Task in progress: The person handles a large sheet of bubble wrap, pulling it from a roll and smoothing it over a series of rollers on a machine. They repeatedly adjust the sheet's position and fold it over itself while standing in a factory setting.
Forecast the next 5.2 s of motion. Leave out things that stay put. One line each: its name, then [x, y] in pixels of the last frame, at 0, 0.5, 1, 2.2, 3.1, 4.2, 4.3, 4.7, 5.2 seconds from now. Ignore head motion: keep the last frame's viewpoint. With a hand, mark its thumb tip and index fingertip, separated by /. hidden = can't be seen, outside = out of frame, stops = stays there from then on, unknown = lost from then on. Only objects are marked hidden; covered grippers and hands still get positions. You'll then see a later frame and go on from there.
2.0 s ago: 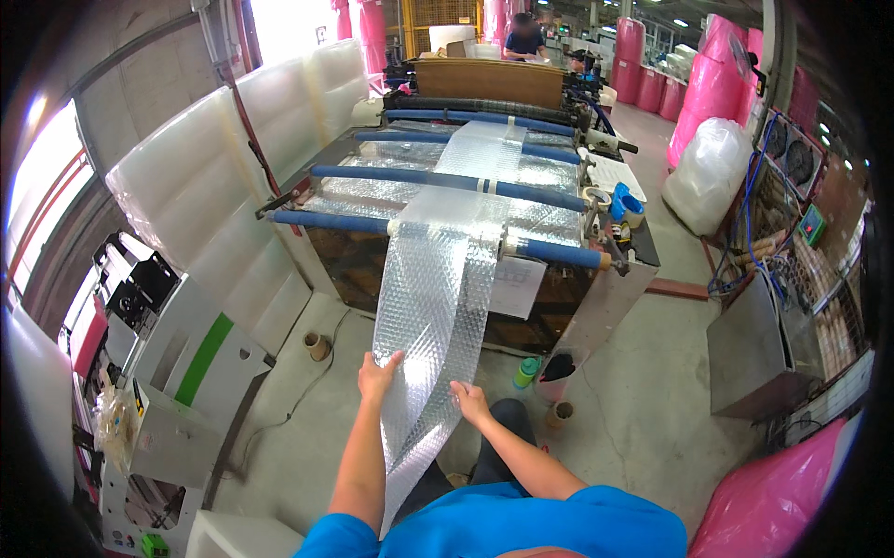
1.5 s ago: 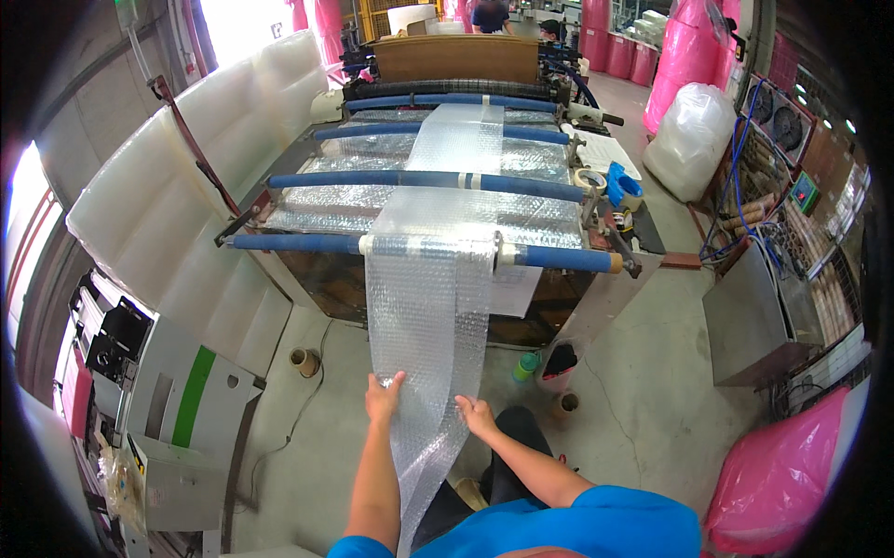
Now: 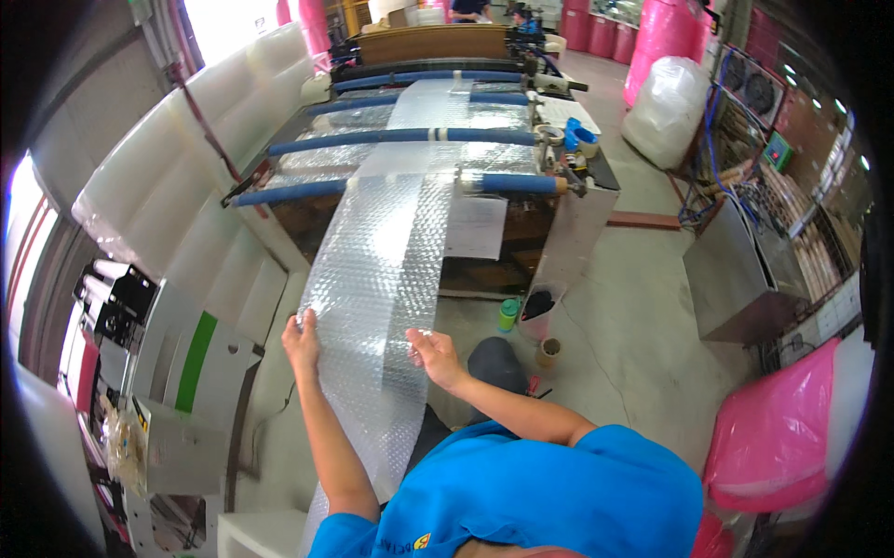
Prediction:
long clear bubble wrap sheet: [377, 293] [397, 270] [396, 270] [404, 264] [401, 329] [410, 310] [412, 290] [408, 262] [407, 300]
left hand: [310, 311]/[309, 321] [363, 332]/[354, 324] [368, 332]/[356, 333] [384, 308]/[363, 310] [378, 331]/[359, 333] [395, 331]/[374, 335] [395, 334]/[375, 338] [388, 289]/[367, 293] [392, 272]/[359, 270]
right hand: [413, 333]/[414, 352] [426, 334]/[428, 346] [430, 334]/[430, 338] [437, 293]/[440, 297] [443, 326]/[444, 335] [450, 329]/[452, 337] [449, 333]/[453, 339] [446, 282]/[448, 292] [453, 274]/[452, 279]

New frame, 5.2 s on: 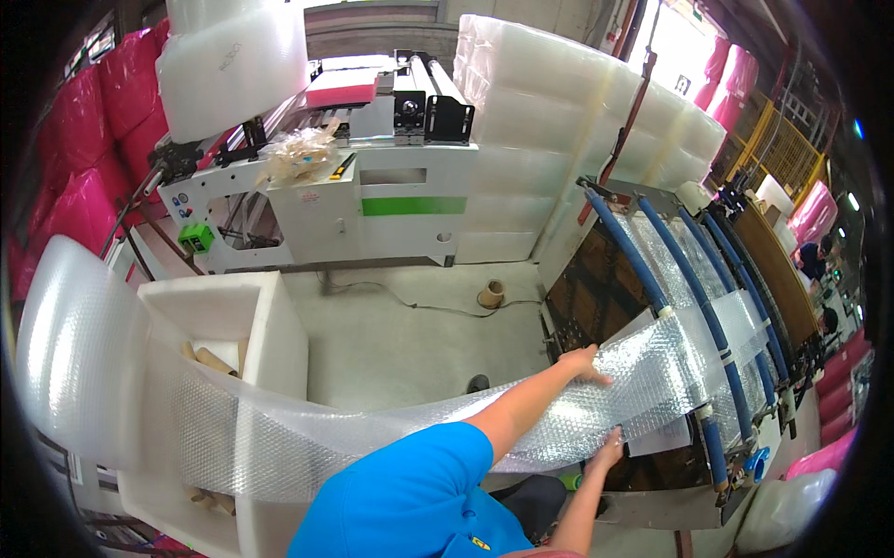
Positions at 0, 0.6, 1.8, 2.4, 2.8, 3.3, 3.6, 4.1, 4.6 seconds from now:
long clear bubble wrap sheet: [580, 405] [536, 413] [543, 417] [600, 385] [623, 389] [615, 387] [592, 387] [599, 384] [602, 382]
left hand: [607, 385]/[592, 351] [547, 380]/[536, 364] [553, 387]/[539, 378] [565, 378]/[551, 368] [618, 352]/[604, 345] [596, 366]/[582, 354] [543, 391]/[533, 367] [547, 328]/[543, 337] [538, 362]/[529, 360]
right hand: [614, 431]/[608, 431] [573, 454]/[556, 464] [578, 449]/[566, 453] [589, 444]/[576, 447] [639, 418]/[628, 419] [625, 420]/[615, 420] [559, 436]/[551, 438] [577, 439]/[562, 441] [562, 437]/[551, 443]

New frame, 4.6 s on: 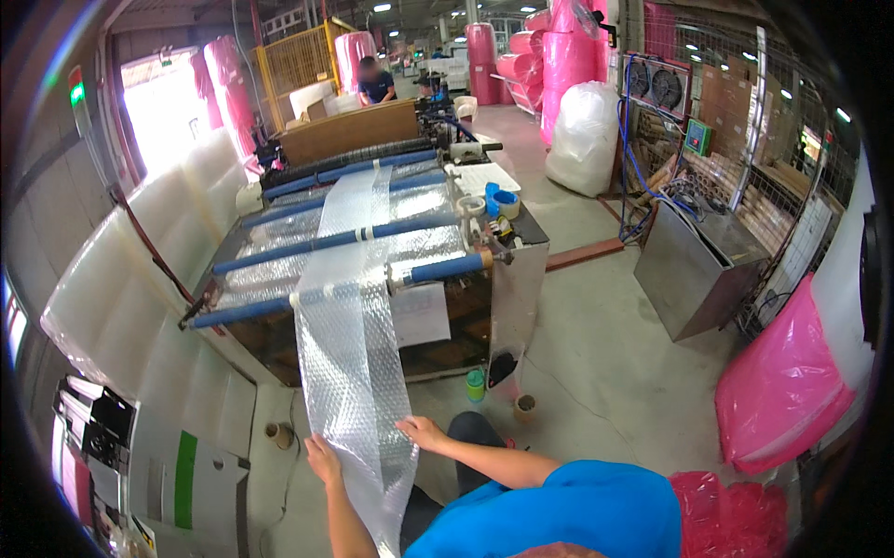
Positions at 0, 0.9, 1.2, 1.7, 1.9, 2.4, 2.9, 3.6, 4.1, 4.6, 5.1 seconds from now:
long clear bubble wrap sheet: [352, 377] [362, 350] [357, 341] [353, 374] [353, 374] [350, 380] [355, 374] [367, 370] [354, 346] [357, 374] [351, 375]
left hand: [318, 436]/[318, 442] [333, 377]/[328, 387] [323, 341]/[313, 350] [342, 425]/[322, 429] [333, 440]/[326, 448] [306, 440]/[315, 441] [337, 435]/[336, 443] [347, 417]/[346, 424] [324, 352]/[315, 361] [345, 418]/[323, 426] [323, 425]/[310, 428]
right hand: [400, 424]/[407, 432] [400, 364]/[404, 375] [392, 324]/[392, 337] [396, 423]/[399, 428] [398, 434]/[401, 439] [393, 435]/[395, 440] [402, 427]/[405, 433] [408, 407]/[414, 418] [391, 340]/[391, 350] [396, 420]/[399, 425] [395, 422]/[395, 426]

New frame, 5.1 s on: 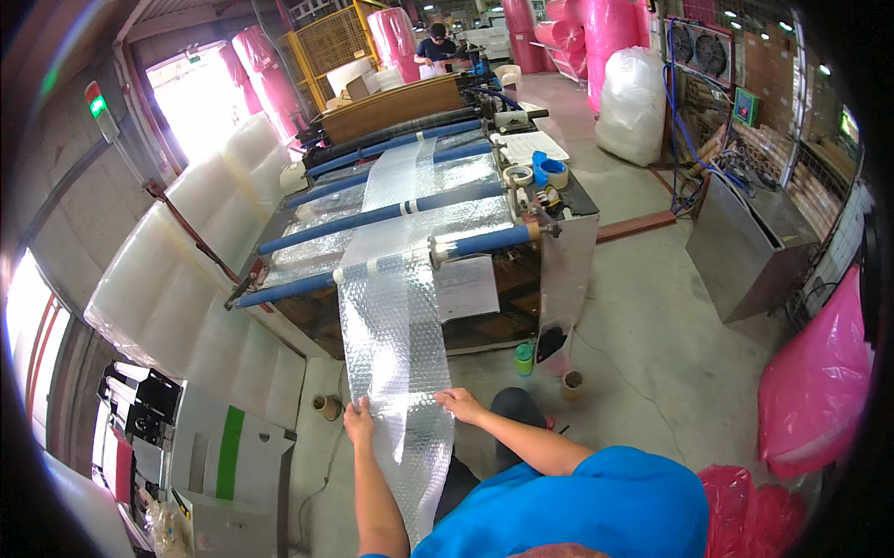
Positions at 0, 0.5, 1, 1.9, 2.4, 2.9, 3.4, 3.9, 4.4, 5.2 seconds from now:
long clear bubble wrap sheet: [395, 349] [398, 346] [408, 341] [405, 329] [403, 346] [398, 354] [402, 348] [411, 342] [408, 341] [405, 348]
left hand: [365, 398]/[353, 401] [367, 398]/[362, 402] [382, 392]/[380, 398] [366, 339]/[362, 347] [375, 392]/[369, 400] [350, 398]/[358, 402] [371, 389]/[370, 400] [381, 380]/[385, 390] [372, 377]/[374, 389] [391, 388]/[362, 385]
right hand: [437, 396]/[438, 400] [441, 392]/[443, 397] [449, 384]/[453, 390] [440, 313]/[440, 323] [449, 387]/[456, 393] [444, 394]/[448, 399] [449, 391]/[452, 398] [454, 380]/[459, 385] [452, 374]/[456, 384] [447, 384]/[454, 392]

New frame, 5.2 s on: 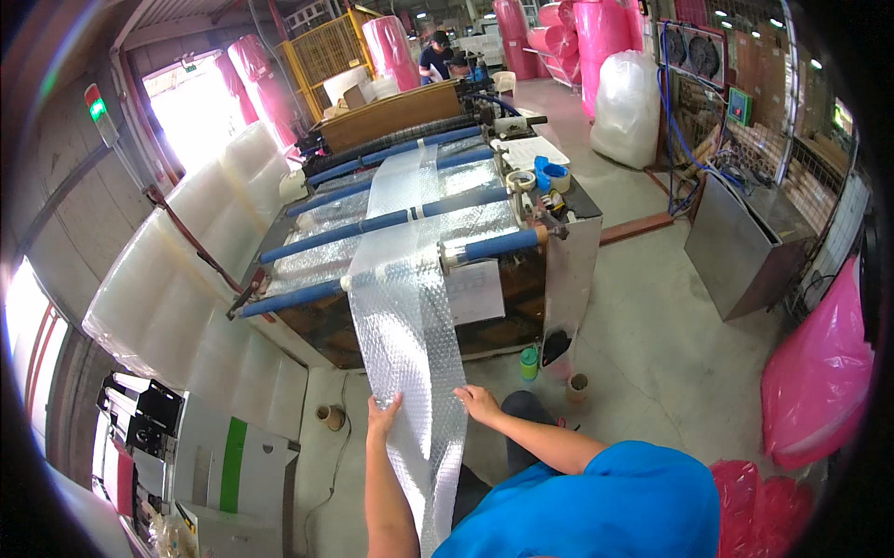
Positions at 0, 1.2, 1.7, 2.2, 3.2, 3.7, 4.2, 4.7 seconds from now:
long clear bubble wrap sheet: [412, 356] [429, 355] [436, 355] [417, 351] [404, 354] [417, 341] [420, 335] [418, 331]
left hand: [400, 396]/[370, 395] [406, 390]/[391, 395] [407, 381]/[399, 388] [373, 376]/[379, 386] [380, 407]/[364, 405] [389, 376]/[383, 379] [389, 388]/[386, 395] [390, 385]/[387, 392]
right hand: [457, 390]/[463, 398] [471, 381]/[480, 390] [473, 372]/[481, 381] [459, 359]/[466, 370] [443, 377]/[447, 380] [457, 381]/[463, 387] [460, 405]/[468, 408] [460, 401]/[469, 403]

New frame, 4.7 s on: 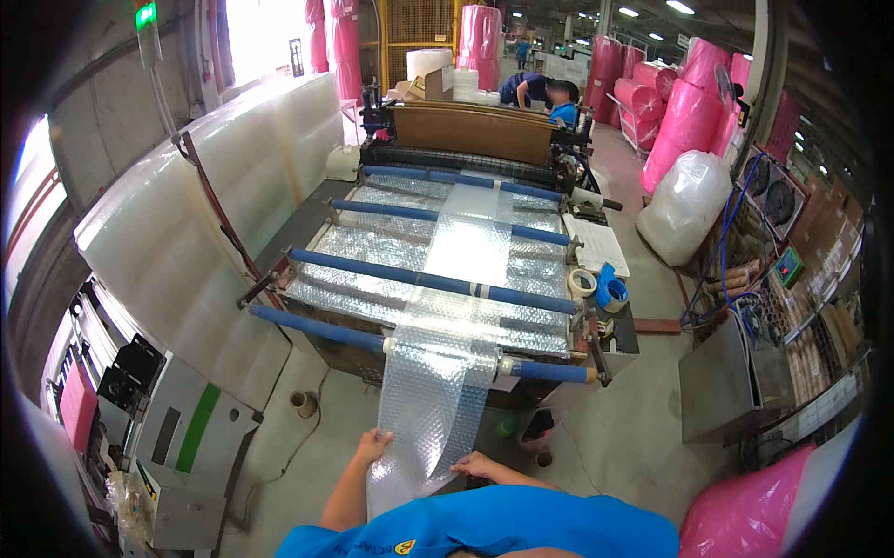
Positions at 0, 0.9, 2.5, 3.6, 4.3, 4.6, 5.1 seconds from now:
long clear bubble wrap sheet: [433, 391] [428, 379] [425, 403] [424, 387] [411, 408] [412, 411] [417, 414]
left hand: [392, 434]/[385, 435] [399, 384]/[390, 389] [391, 413]/[382, 415] [387, 365]/[381, 376] [347, 458]/[344, 467] [337, 452]/[339, 463] [372, 452]/[361, 453]
right hand: [451, 468]/[456, 468] [464, 394]/[464, 399] [465, 422]/[464, 429] [467, 385]/[468, 393] [445, 443]/[445, 452] [454, 436]/[454, 452] [458, 431]/[458, 442]

